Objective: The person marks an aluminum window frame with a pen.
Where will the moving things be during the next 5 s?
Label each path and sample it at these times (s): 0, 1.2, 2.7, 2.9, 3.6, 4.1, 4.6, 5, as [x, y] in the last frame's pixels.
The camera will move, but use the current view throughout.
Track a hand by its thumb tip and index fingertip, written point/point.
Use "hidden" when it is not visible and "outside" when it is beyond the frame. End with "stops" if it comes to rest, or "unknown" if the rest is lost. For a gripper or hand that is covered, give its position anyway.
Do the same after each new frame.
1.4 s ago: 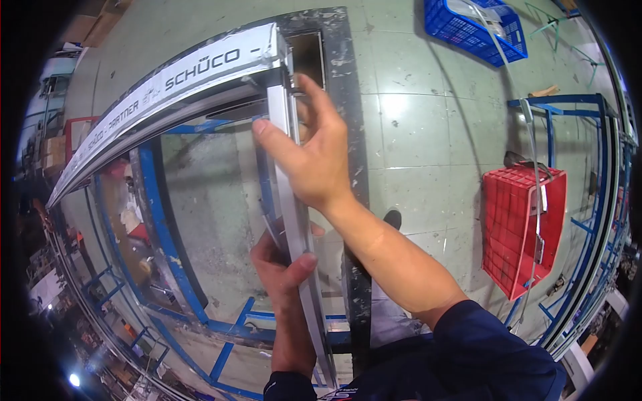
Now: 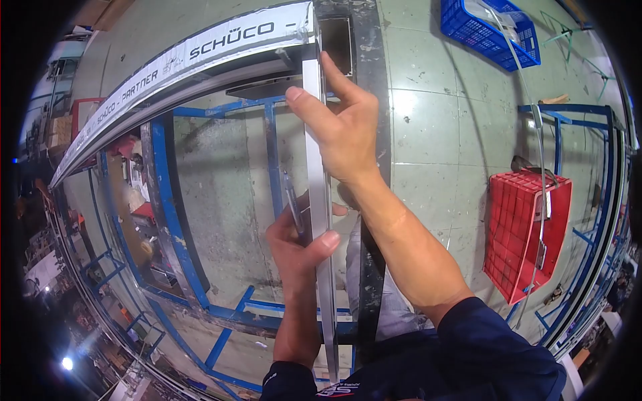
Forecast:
left hand: [335, 236]/[324, 198] [334, 234]/[320, 195] [336, 234]/[319, 190] [334, 234]/[320, 193] [333, 231]/[316, 197] [334, 233]/[320, 196] [336, 233]/[321, 195] [313, 224]/[308, 190]
right hand: [292, 93]/[316, 64] [295, 92]/[327, 62] [296, 93]/[330, 60] [300, 91]/[339, 60] [309, 92]/[337, 60] [301, 93]/[320, 63] [304, 90]/[322, 67] [297, 93]/[319, 67]

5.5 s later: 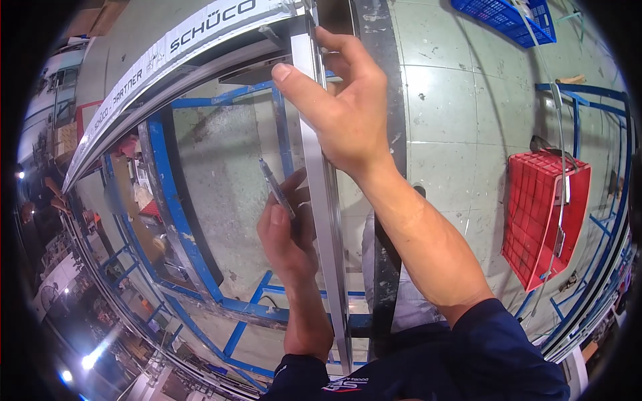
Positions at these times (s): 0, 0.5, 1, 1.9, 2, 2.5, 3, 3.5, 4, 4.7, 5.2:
blue and clear pen: [278, 189] [275, 189] [269, 158] [288, 99] [288, 98] [282, 98] hidden hidden hidden [296, 109] [298, 109]
left hand: [269, 206]/[292, 174] [270, 204]/[290, 174] [275, 171]/[276, 150] [282, 104]/[286, 90] [281, 104]/[285, 89] [280, 96]/[283, 88] [280, 97]/[284, 87] [280, 99]/[284, 85] [281, 100]/[283, 86] [283, 79]/[292, 82] [280, 82]/[292, 83]

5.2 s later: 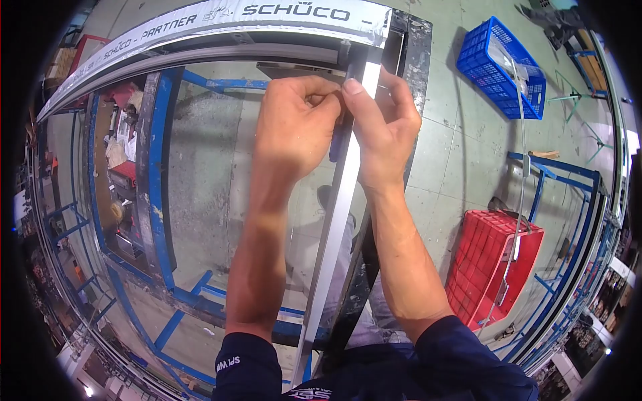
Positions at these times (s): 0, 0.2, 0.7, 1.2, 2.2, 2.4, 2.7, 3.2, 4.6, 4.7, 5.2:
blue and clear pen: [339, 122] [339, 121] [338, 120] [336, 119] [335, 115] [336, 118] [335, 119] [338, 119] outside outside outside
left hand: [337, 94]/[339, 98] [338, 93]/[340, 96] [339, 95]/[347, 95] [341, 91]/[345, 92] [340, 86]/[347, 91] [340, 84]/[345, 90] [339, 85]/[341, 89] [339, 85]/[345, 87] outside outside outside
right hand: [352, 83]/[369, 67] [352, 84]/[369, 68] [351, 85]/[369, 68] [353, 83]/[371, 66] [353, 84]/[371, 66] [354, 83]/[369, 66] [353, 82]/[366, 67] [355, 82]/[367, 68] [400, 171]/[407, 152] [381, 271]/[385, 265] outside

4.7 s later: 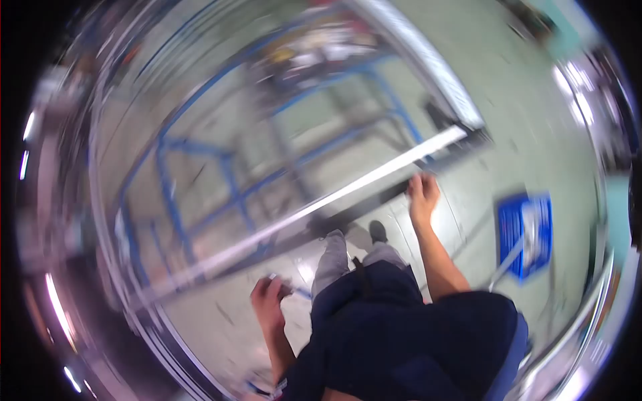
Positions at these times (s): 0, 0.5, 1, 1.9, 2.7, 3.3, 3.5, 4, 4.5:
blue and clear pen: [291, 288] [236, 336] [188, 338] [125, 292] [133, 289] [135, 287] [135, 286] [134, 291] [129, 295]
left hand: [277, 278]/[279, 276] [230, 338]/[230, 335] [192, 360]/[194, 355] [131, 303]/[134, 307] stops
right hand: [414, 177]/[414, 182] [241, 337]/[243, 335] [188, 340]/[189, 338] [125, 293]/[126, 291] [133, 291]/[134, 288] [134, 288]/[135, 286] [135, 288]/[136, 285] [134, 293]/[134, 291] [129, 296]/[129, 295]

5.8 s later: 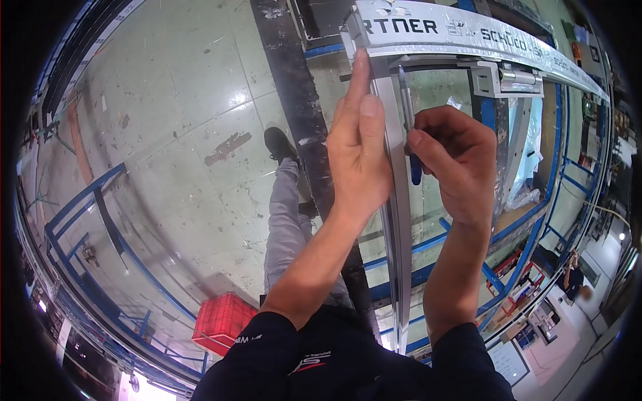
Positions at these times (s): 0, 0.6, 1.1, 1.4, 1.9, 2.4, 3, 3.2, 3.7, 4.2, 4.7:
left hand: [374, 101]/[356, 54] [374, 98]/[354, 55] [378, 98]/[357, 53] [376, 102]/[359, 57] [371, 98]/[354, 59] [376, 94]/[358, 49] [368, 97]/[337, 56] [370, 99]/[344, 57] [369, 102]/[352, 62] stops
right hand: [414, 135]/[414, 131] [408, 125]/[406, 122] [407, 121]/[403, 120] stops

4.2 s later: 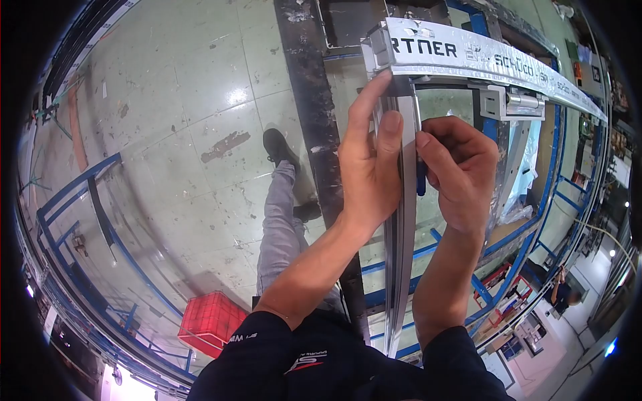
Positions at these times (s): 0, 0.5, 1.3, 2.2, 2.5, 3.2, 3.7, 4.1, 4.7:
left hand: [390, 116]/[379, 77] [390, 117]/[378, 78] [390, 117]/[376, 76] [391, 115]/[377, 78] [399, 118]/[373, 75] [402, 121]/[371, 77] stops

